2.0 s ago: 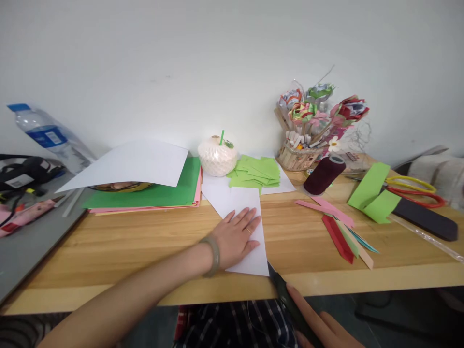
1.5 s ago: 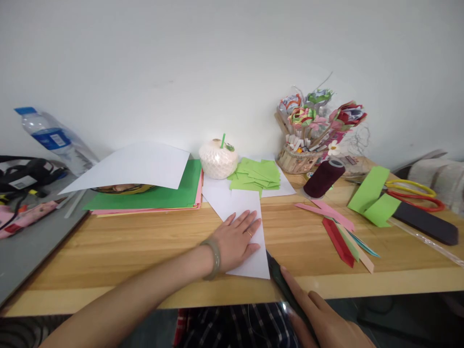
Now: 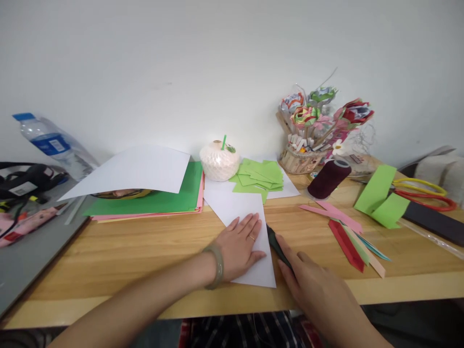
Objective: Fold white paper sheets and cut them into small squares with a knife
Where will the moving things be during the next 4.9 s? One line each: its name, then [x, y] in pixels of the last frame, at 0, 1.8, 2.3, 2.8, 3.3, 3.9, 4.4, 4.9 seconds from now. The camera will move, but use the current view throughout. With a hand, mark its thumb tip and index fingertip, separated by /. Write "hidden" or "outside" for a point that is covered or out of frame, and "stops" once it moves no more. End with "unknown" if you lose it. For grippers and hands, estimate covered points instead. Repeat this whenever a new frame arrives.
black utility knife: [280, 251] hidden [302, 281] [296, 269] [292, 250] [298, 210] stops
large folded white paper sheet: hidden [254, 250] [247, 238] [248, 238] [244, 235] [239, 231] [252, 250] [252, 253]
white paper strip: hidden hidden hidden hidden hidden [255, 268] [324, 235] [403, 199]

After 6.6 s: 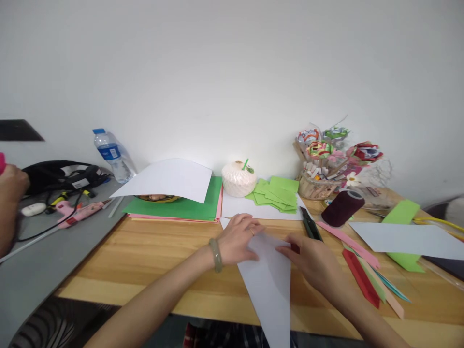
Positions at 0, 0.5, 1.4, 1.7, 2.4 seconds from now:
large folded white paper sheet: [270, 277] [290, 281] [253, 281] [263, 269] [259, 266]
left hand: [259, 263]/[267, 231] [266, 248]/[270, 249] [210, 292]/[218, 286] [221, 263]/[212, 275] [220, 261]/[227, 251]
right hand: [281, 245]/[287, 256] [295, 248]/[301, 267] [311, 312]/[279, 297] unknown

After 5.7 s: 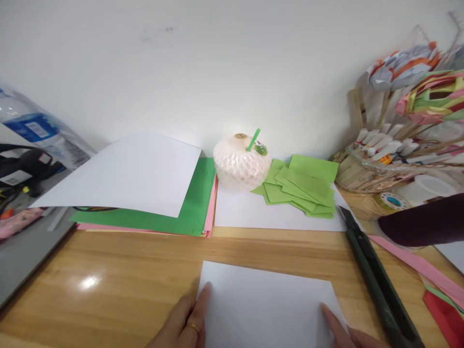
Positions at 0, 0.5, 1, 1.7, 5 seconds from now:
large folded white paper sheet: hidden hidden [265, 319] [269, 320] outside

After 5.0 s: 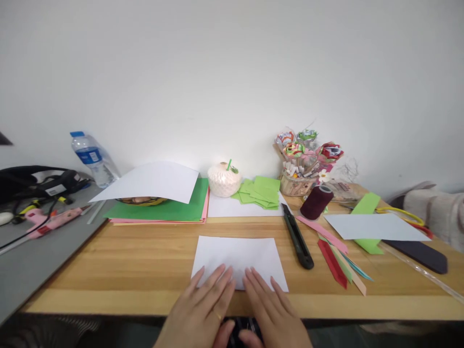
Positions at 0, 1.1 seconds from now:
left hand: [223, 318]/[234, 289] [185, 316]/[199, 292]
right hand: [246, 329]/[246, 288] [301, 322]/[276, 298]

